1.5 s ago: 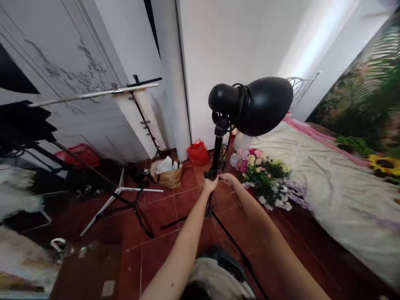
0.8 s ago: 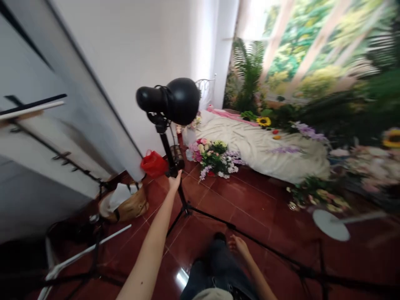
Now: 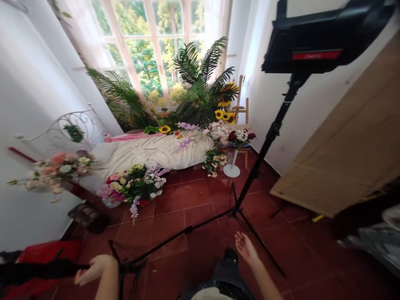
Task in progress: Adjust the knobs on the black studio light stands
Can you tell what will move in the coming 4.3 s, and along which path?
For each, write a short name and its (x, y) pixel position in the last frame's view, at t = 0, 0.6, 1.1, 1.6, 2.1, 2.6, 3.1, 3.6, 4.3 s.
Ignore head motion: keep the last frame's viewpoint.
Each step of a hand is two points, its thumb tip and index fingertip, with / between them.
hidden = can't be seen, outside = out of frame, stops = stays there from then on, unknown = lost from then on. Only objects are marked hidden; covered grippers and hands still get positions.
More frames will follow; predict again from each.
black light stand with ZHEYU LED light: (274, 132) (274, 132) (273, 127) (271, 129) (271, 129) (277, 125) (275, 129) (270, 140) (269, 144)
left hand: (108, 254)/(94, 257) (238, 168)/(234, 167) (274, 152)/(268, 155) (269, 153)/(265, 158) (267, 154)/(265, 159) (267, 154)/(265, 158) (270, 163)/(264, 162) stops
right hand: (240, 234)/(239, 234) (270, 172)/(269, 172) (271, 167)/(271, 166) (268, 168)/(268, 169) (270, 167)/(268, 173) (276, 131)/(285, 119) (269, 133)/(272, 130) (262, 150)/(264, 146) (272, 169)/(270, 165)

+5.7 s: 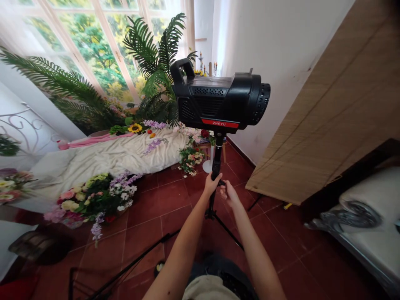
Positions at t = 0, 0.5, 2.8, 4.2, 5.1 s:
left hand: (221, 175)/(218, 176) (221, 175)/(219, 176) outside outside outside
right hand: (225, 179)/(224, 189) (225, 180)/(225, 186) outside outside outside

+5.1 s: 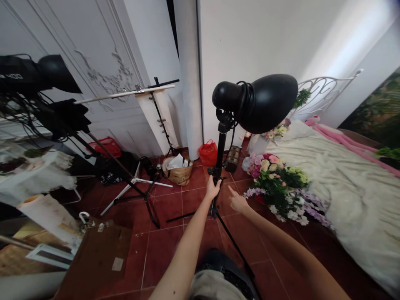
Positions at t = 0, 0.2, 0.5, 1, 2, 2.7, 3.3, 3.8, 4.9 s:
black light stand with dome reflector lamp: (221, 152) (221, 151) (221, 149) (222, 147) (223, 126) (224, 131) (223, 134) stops
left hand: (221, 180)/(217, 174) (222, 181)/(217, 175) (221, 181)/(218, 177) (222, 179)/(218, 173) (223, 170)/(220, 175) (222, 171)/(221, 174) (222, 172)/(221, 176) stops
right hand: (233, 203)/(227, 195) (228, 200)/(228, 185) (217, 188)/(216, 170) (213, 170)/(214, 169) (211, 138)/(213, 138) (223, 184)/(221, 176) (225, 174)/(228, 174) unknown

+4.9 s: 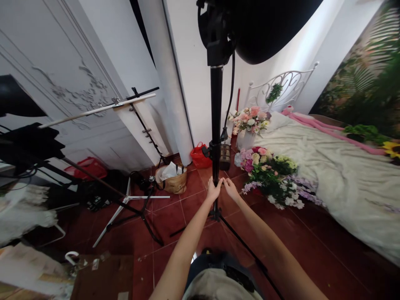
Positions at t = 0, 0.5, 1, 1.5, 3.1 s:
black light stand with dome reflector lamp: (216, 140) (217, 141) (209, 134) hidden hidden
left hand: (222, 180)/(219, 179) (219, 181)/(218, 179) (223, 179)/(216, 176) (288, 237)/(276, 225) unknown
right hand: (223, 179)/(224, 184) (222, 183)/(220, 188) (252, 242)/(248, 243) unknown

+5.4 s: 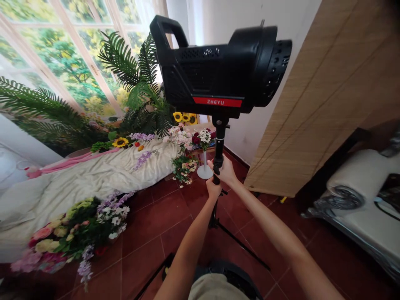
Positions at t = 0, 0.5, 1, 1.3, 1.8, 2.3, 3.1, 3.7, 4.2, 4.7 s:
black light stand with ZHEYU LED light: (219, 157) (219, 142) (219, 143) (219, 144) (219, 145) (219, 146) (218, 146) (219, 147) (223, 147) hidden
right hand: (209, 163)/(214, 162) (206, 145)/(213, 145) (227, 187)/(229, 180) (226, 189)/(226, 188) (225, 196)/(227, 199) (229, 199)/(229, 190) (229, 190)/(227, 197) (229, 192)/(228, 198) (223, 201)/(222, 205) outside

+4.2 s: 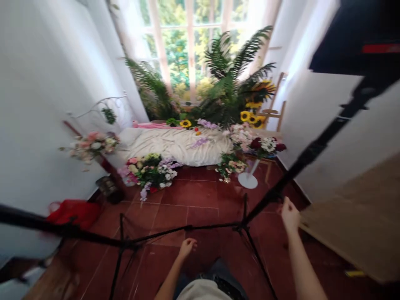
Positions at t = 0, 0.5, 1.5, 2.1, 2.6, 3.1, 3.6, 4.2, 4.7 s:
black light stand with dome reflector lamp: (44, 225) (44, 225) outside outside outside outside stops
left hand: (198, 239)/(196, 243) outside (33, 253)/(16, 254) (40, 225)/(45, 231) (43, 227)/(48, 233) stops
right hand: (287, 198)/(279, 202) (158, 240)/(162, 247) unknown

